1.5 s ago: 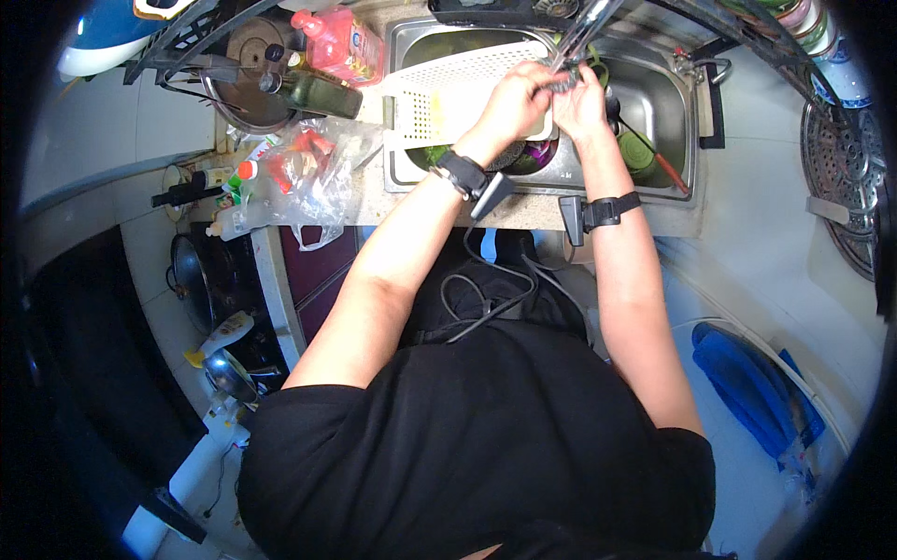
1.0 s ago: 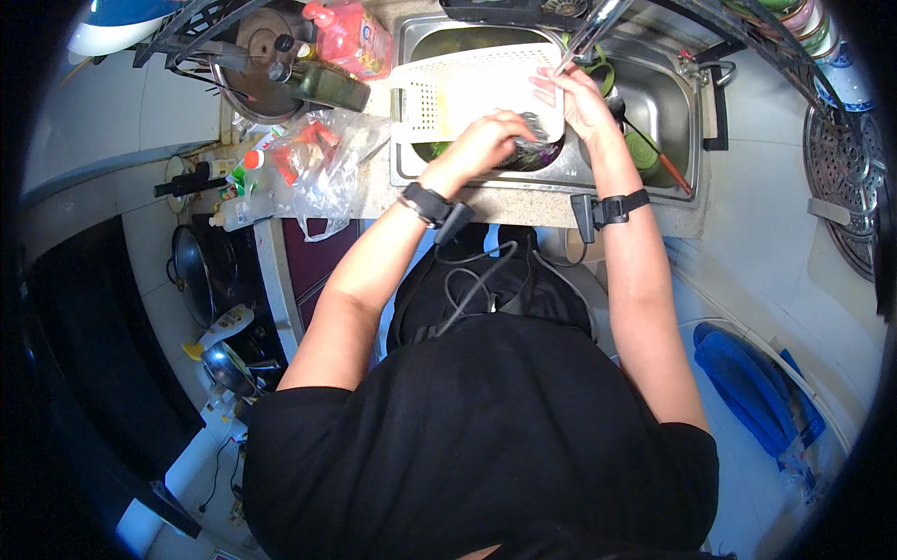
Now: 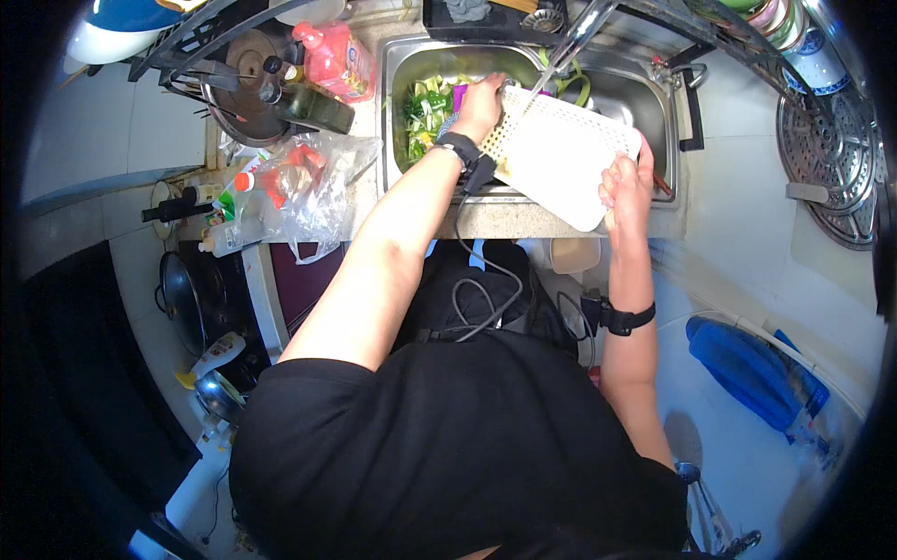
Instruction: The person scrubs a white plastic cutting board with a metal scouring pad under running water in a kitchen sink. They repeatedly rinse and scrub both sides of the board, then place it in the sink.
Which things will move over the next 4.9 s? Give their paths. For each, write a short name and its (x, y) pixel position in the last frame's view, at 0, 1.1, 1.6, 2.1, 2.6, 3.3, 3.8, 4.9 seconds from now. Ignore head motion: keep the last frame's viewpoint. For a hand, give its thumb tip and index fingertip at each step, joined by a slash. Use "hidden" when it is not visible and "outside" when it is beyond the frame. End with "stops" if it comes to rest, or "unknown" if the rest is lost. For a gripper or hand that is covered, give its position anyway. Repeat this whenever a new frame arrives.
white perforated plastic basket: (563, 154) (586, 154) (580, 156) (578, 149) (558, 167) (564, 171) (564, 176) (557, 179)
steel wool scouring pad: (499, 90) (554, 105) (494, 59) (498, 66) (519, 75) (505, 51) (516, 68) (535, 75)
left hand: (501, 90)/(511, 72) (550, 105)/(548, 93) (491, 71)/(477, 51) (494, 70)/(485, 55) (527, 97)/(533, 83) (499, 60)/(497, 45) (519, 80)/(525, 65) (546, 81)/(543, 74)
right hand: (619, 154)/(631, 131) (656, 179)/(669, 161) (641, 191)/(651, 181) (578, 127)/(588, 100) (568, 118)/(569, 115) (580, 126)/(582, 117) (589, 123)/(582, 115) (576, 120)/(572, 117)

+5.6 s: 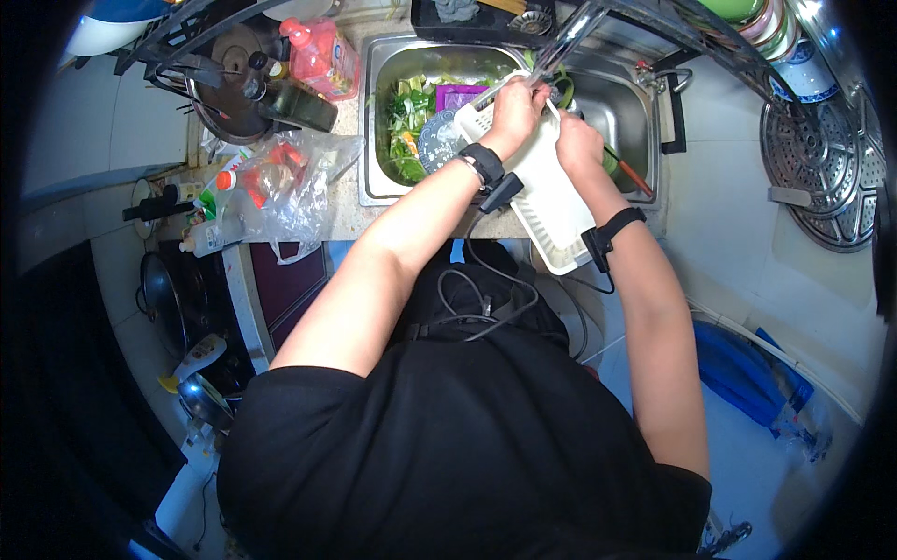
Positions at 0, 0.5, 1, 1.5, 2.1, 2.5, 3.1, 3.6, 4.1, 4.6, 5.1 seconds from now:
white perforated plastic basket: (542, 178) (541, 173) (541, 173) (546, 176) (562, 170) (591, 162) (588, 160) (587, 153) stops
steel wool scouring pad: (538, 88) (503, 92) (484, 94) (505, 89) (468, 95) (493, 117) (509, 95) (508, 73) (519, 75) (520, 77) (510, 63)
left hand: (539, 89)/(537, 82) (488, 72)/(486, 71) (489, 101)/(490, 91) (501, 96)/(505, 88) (469, 89)/(474, 78) (492, 109)/(496, 99) (525, 99)/(519, 93) (521, 84)/(521, 78) (526, 89)/(523, 83) (521, 84)/(521, 79) (523, 65)/(522, 64)
right hand: (564, 120)/(560, 117) (572, 125)/(566, 118) (570, 123)/(567, 117) (575, 132)/(568, 122) (587, 134)/(586, 121) (496, 150)/(522, 127) (516, 153)/(518, 123) (513, 160)/(508, 124) stops

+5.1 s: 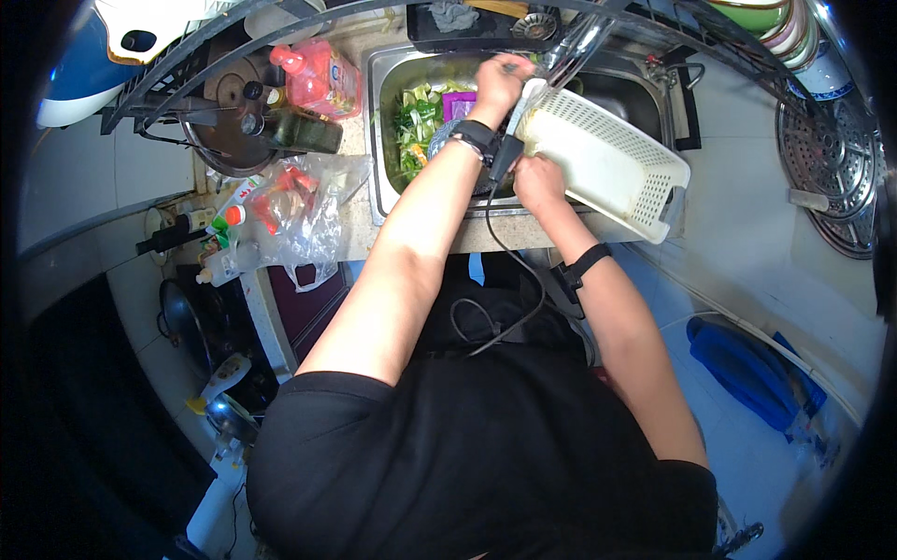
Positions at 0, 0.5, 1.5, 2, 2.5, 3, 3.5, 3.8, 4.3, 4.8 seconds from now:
white perforated plastic basket: (600, 158) (598, 162) (596, 161) (600, 161) (559, 178) (579, 172) (573, 166) stops
steel wool scouring pad: (516, 70) (519, 88) (506, 96) (503, 117) (473, 112) (497, 98) (485, 96) (536, 114) (548, 151) (548, 141)
left hand: (530, 71)/(528, 70) (538, 93)/(525, 79) (520, 98)/(511, 92) (519, 126)/(500, 106) (487, 120)/(478, 105) (511, 105)/(505, 91) (497, 102)/(474, 89) (534, 128)/(530, 113) (538, 166)/(554, 156) (538, 153)/(550, 146)
right hand: (526, 173)/(517, 138) (519, 173)/(514, 133) (520, 163)/(516, 131) (514, 152)/(525, 114) (624, 219)/(639, 185) (621, 237)/(618, 196) (572, 180)/(602, 133) (569, 179)/(600, 133) stops

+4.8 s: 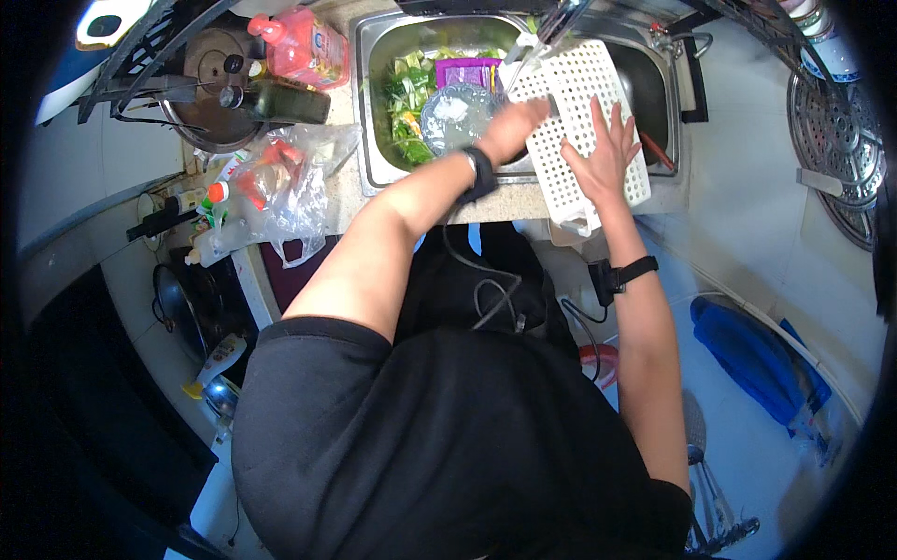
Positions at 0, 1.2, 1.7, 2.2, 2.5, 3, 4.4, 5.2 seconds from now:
steel wool scouring pad: (547, 106) (542, 111) (527, 75) (531, 87) (511, 86) (522, 83) (566, 83) (543, 41)
left hand: (536, 120)/(548, 112) (517, 122)/(537, 112) (525, 94)/(536, 82) (512, 106)/(527, 88) (499, 106)/(510, 89) (532, 96)/(541, 85) (542, 95)/(560, 73) (543, 80)/(553, 56)

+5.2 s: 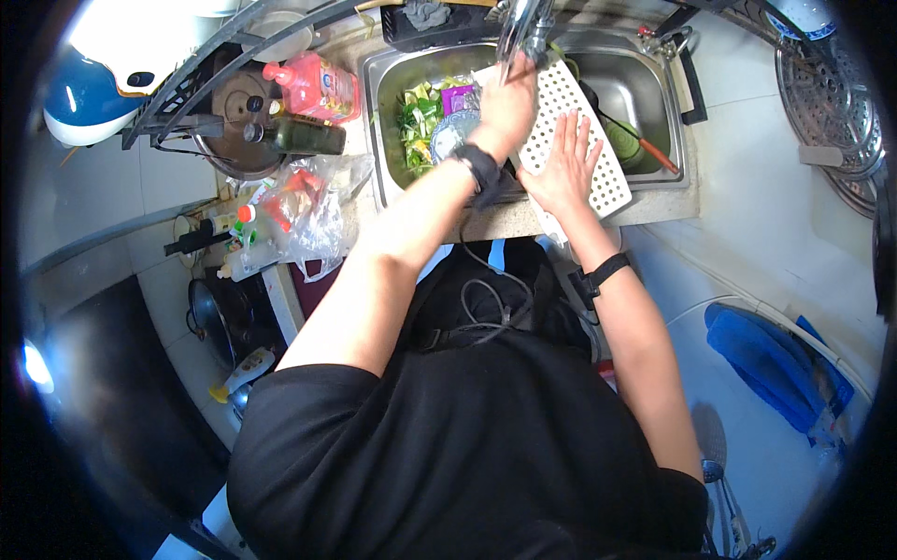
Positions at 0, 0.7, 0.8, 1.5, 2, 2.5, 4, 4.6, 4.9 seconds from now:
white perforated plastic basket: (552, 140) (553, 137) (553, 138) (551, 145) (564, 141) (519, 140) (493, 139) (484, 139) (484, 135)
steel wool scouring pad: (524, 62) (570, 87) (574, 86) (542, 86) (517, 66) (489, 82) (448, 88) (495, 92) (457, 87)
left hand: (529, 99)/(536, 75) (553, 89)/(565, 64) (558, 89)/(571, 67) (526, 112)/(534, 93) (519, 89)/(528, 66) (490, 104)/(493, 80) (462, 103)/(471, 80) (500, 115)/(508, 91) (467, 110)/(470, 86)
right hand: (526, 170)/(569, 115) (525, 170)/(567, 115) (525, 170)/(566, 115) (522, 174)/(563, 119) (543, 192)/(606, 137) (560, 159)/(607, 128) (535, 151)/(570, 109) (532, 144)/(567, 105) (540, 135)/(567, 102)

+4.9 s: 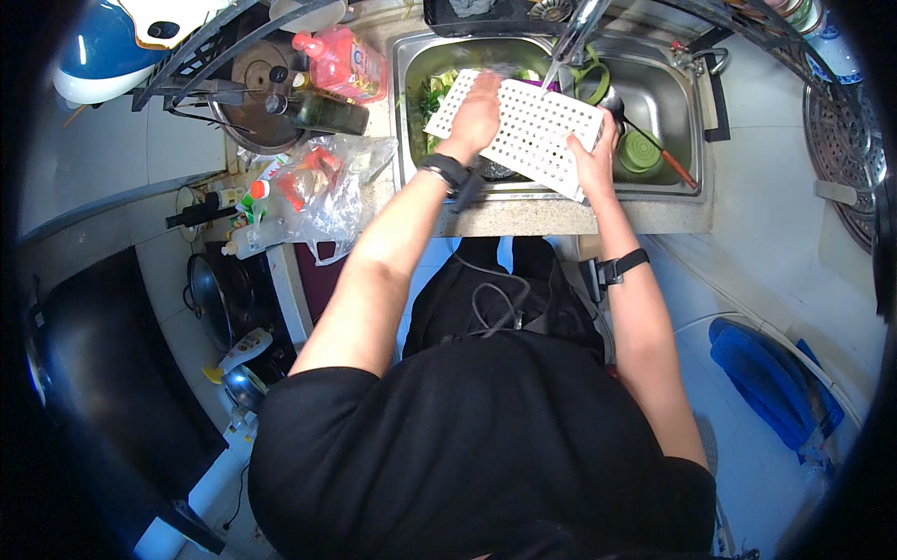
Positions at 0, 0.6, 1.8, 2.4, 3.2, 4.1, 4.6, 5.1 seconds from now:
white perforated plastic basket: (516, 130) (501, 126) (482, 121) (482, 121) (482, 121) (482, 121) (482, 121) (489, 117)
steel wool scouring pad: (491, 78) (555, 116) (570, 83) (487, 92) (376, 89) (349, 59) (353, 70) (442, 93)
left hand: (499, 103)/(504, 78) (526, 147)/(545, 125) (542, 72)/(541, 60) (495, 87)/(487, 77) (359, 85)/(373, 77) (341, 56)/(345, 48) (347, 67)/(350, 57) (449, 104)/(432, 87)
right hand: (571, 136)/(601, 107) (581, 113)/(589, 99) (559, 74)/(570, 66) (552, 60)/(547, 66) (491, 114)/(489, 104) (309, 42)/(307, 37) (305, 46)/(304, 38) (543, 109)/(574, 69)

